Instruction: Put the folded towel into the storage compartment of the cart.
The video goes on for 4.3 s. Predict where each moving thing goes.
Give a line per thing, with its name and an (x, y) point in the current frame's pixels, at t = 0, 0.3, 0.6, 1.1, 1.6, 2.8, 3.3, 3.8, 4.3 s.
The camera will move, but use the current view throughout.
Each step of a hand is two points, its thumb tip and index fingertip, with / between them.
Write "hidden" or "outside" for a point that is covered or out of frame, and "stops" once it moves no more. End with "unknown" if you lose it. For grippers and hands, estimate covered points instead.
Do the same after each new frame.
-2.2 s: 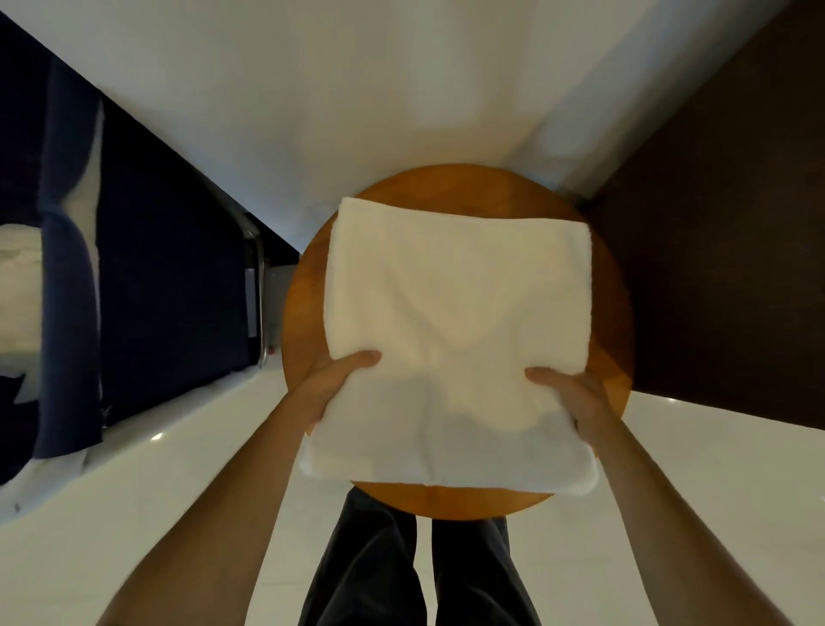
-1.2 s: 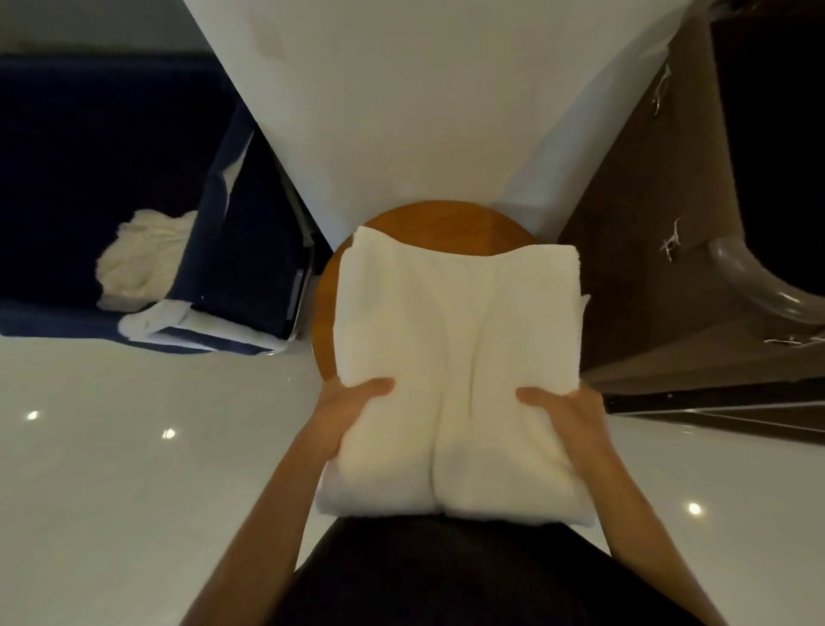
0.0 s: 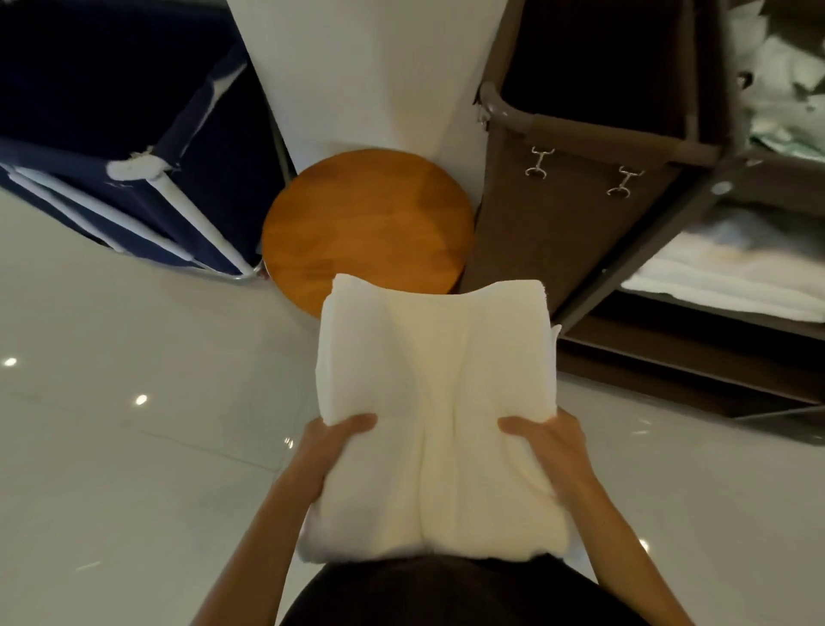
stack of folded white towels: (437, 423) (591, 473) (800, 523) outside (764, 398) (658, 335) (654, 323) (650, 324) (639, 306)
left hand: (376, 420)/(366, 419) (499, 440)/(469, 433) (651, 465)/(609, 454) (742, 443)/(682, 435) (685, 381)/(645, 385) (614, 315)/(583, 301) (628, 295)/(601, 277) (624, 317)/(605, 301) (608, 295)/(600, 279)
right hand: (501, 421)/(522, 409) (625, 469)/(640, 460) (810, 515)/(806, 503) outside (766, 415)/(768, 419) (715, 346)/(708, 347) (716, 326)/(718, 322) (700, 327)/(710, 321) (691, 307)/(697, 304)

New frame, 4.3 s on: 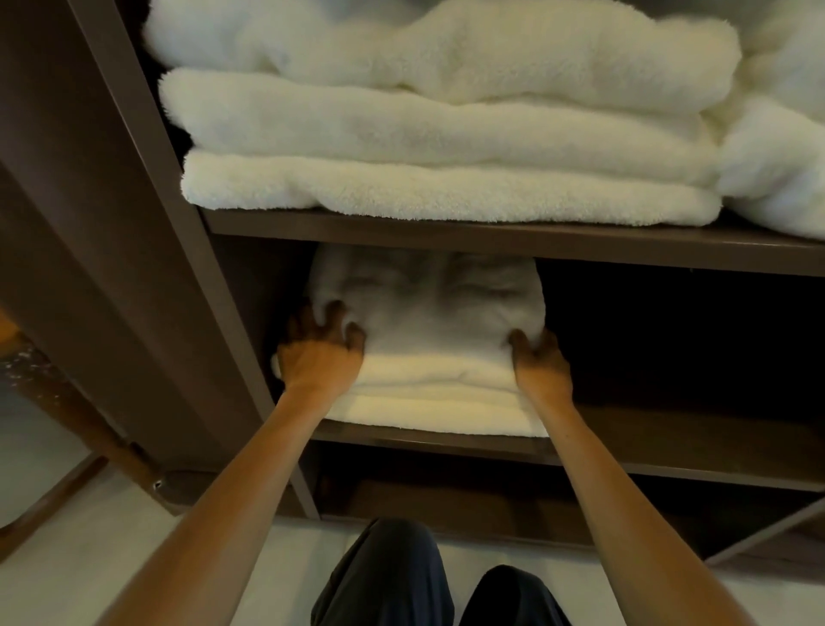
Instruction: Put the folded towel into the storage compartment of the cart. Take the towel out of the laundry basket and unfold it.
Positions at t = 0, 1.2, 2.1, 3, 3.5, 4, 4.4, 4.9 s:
stack of folded white towels: (425, 342) (393, 120) hidden hidden hidden hidden hidden hidden

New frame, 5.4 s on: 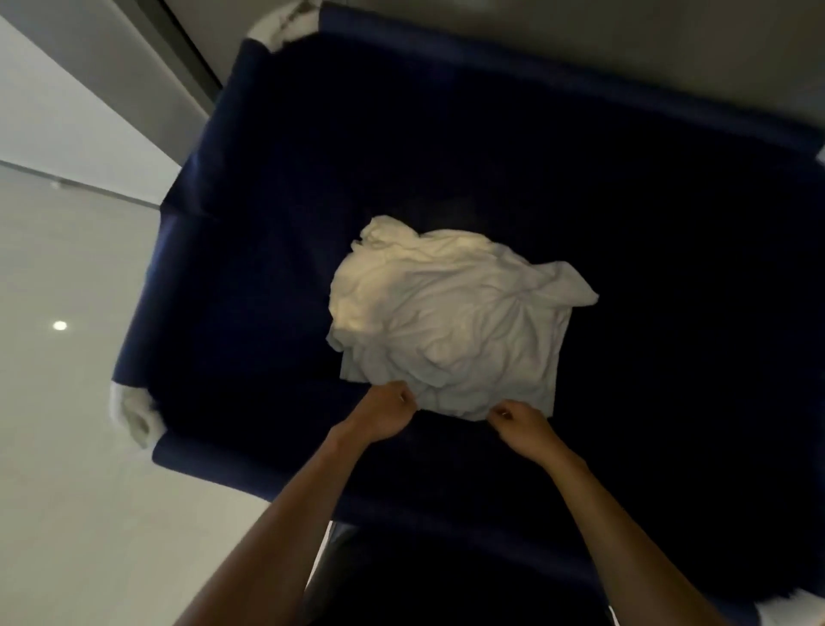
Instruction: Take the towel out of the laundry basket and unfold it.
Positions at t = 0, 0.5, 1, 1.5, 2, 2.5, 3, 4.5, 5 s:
loose white towel: (445, 333) (445, 333) (439, 325) (446, 327) (436, 326) (537, 392) (571, 386) (557, 418) (554, 400)
left hand: (410, 397)/(409, 410) (383, 380)/(382, 382) (399, 369)/(401, 377) (400, 370)/(398, 374) (445, 365)/(455, 319) (522, 362)/(527, 349) (595, 335)/(620, 341) (657, 327)/(650, 311) (518, 322)/(527, 327)
right hand: (491, 412)/(490, 430) (453, 374)/(455, 388) (440, 349)/(444, 332) (460, 354)/(462, 359) (464, 340)/(462, 346) (577, 382)/(572, 381) (596, 380)/(588, 355) (648, 326)/(645, 318) (748, 364)/(760, 342)

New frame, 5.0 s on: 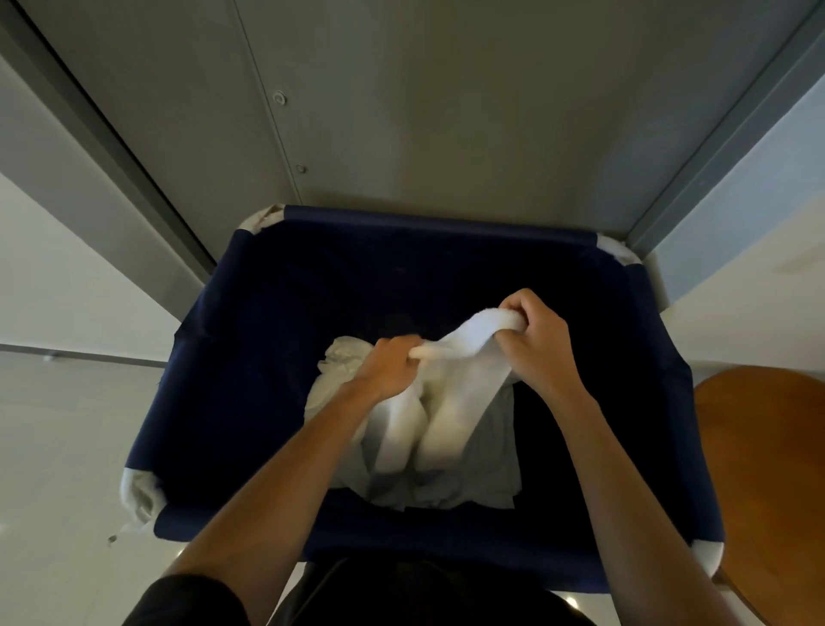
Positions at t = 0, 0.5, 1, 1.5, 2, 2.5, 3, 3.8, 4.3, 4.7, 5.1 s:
loose white towel: (442, 394) (437, 394) (432, 374) (438, 375) (437, 389) (439, 384) (435, 379) (426, 370) (420, 371) (410, 368) (438, 414)
left hand: (413, 352)/(422, 357) (469, 318)/(468, 313) (429, 282)/(445, 280) (449, 313)/(451, 317) (462, 311)/(464, 315) (428, 297)/(437, 298) (471, 310)/(469, 302) (471, 269)/(466, 275) (447, 267)/(448, 270) (360, 266)/(369, 243) (433, 358)/(443, 352)
right hand: (503, 332)/(498, 318) (480, 313)/(471, 308) (476, 311)/(475, 296) (497, 289)/(494, 281) (488, 308)/(496, 320) (480, 301)/(482, 302) (480, 296)/(472, 290) (479, 310)/(478, 296) (458, 370)/(463, 381) (458, 372)/(460, 372) (446, 353)/(448, 351)

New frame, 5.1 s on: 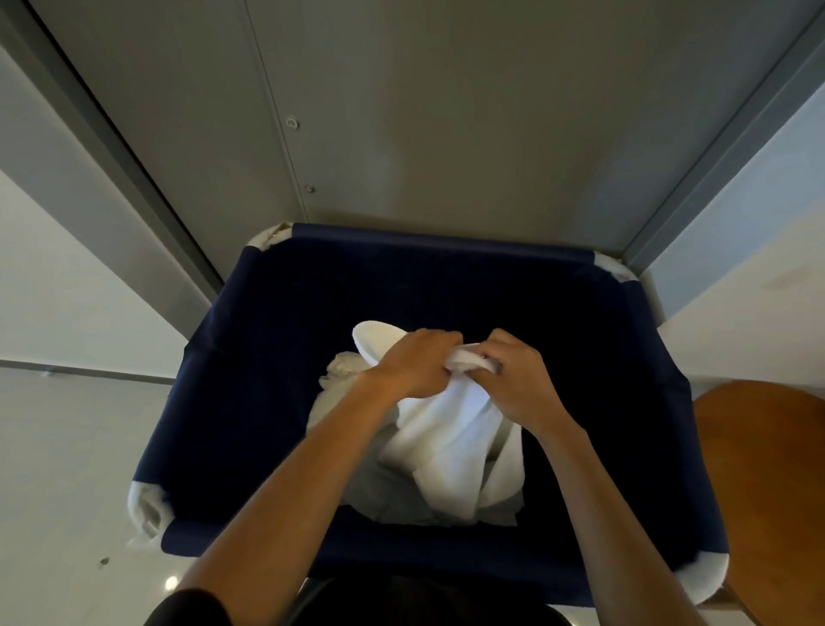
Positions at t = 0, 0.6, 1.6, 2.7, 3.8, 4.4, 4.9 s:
loose white towel: (449, 423) (429, 408) (441, 435) (423, 438) (429, 437) (455, 448) (435, 441)
left hand: (443, 370)/(453, 363) (427, 324)/(440, 327) (424, 379)/(438, 381) (428, 401)/(443, 386) (421, 381)/(430, 387) (446, 425)/(452, 405) (406, 413)/(416, 420)
right hand: (457, 364)/(458, 362) (478, 421)/(482, 417) (459, 383)/(455, 381) (461, 403)/(447, 401) (480, 416)/(463, 411) (454, 413)/(465, 429) (467, 436)/(478, 446)

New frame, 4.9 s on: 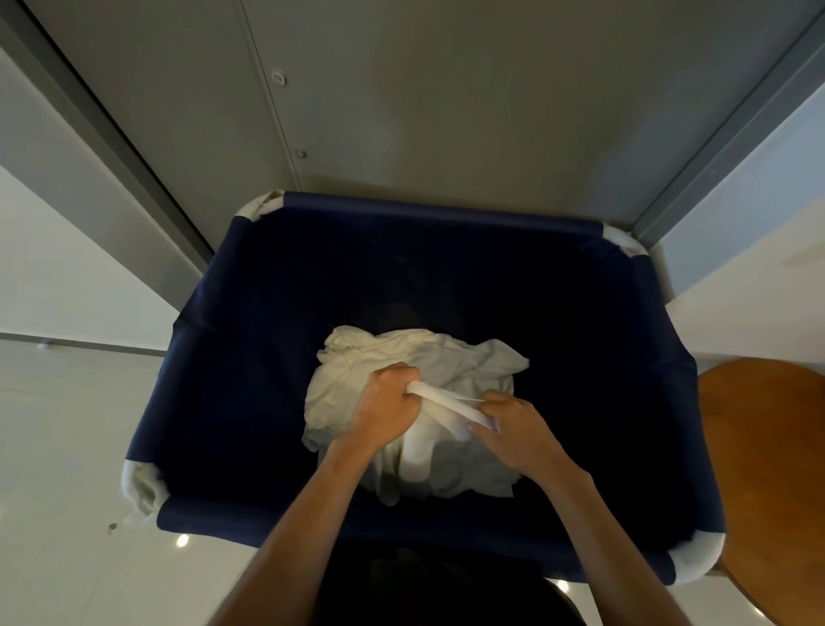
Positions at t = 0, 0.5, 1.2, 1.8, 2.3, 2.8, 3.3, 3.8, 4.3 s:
loose white towel: (432, 423) (445, 438) (444, 430) (454, 416) (462, 399) (455, 383) (460, 390) (471, 391) (472, 394)
left hand: (402, 395)/(413, 403) (428, 408)/(445, 392) (444, 403)/(458, 403) (438, 388)/(445, 400) (435, 393)/(427, 386) (423, 346)/(430, 353) (418, 365)/(413, 369) (454, 384)/(444, 364) (443, 367)/(440, 365)
right hand: (465, 419)/(477, 429) (447, 399)/(473, 422) (469, 389)/(472, 405) (503, 377)/(488, 368) (509, 340)/(496, 338) (522, 331)/(510, 332) (519, 335)/(506, 330) (513, 335)/(499, 332) (509, 345)/(495, 339)

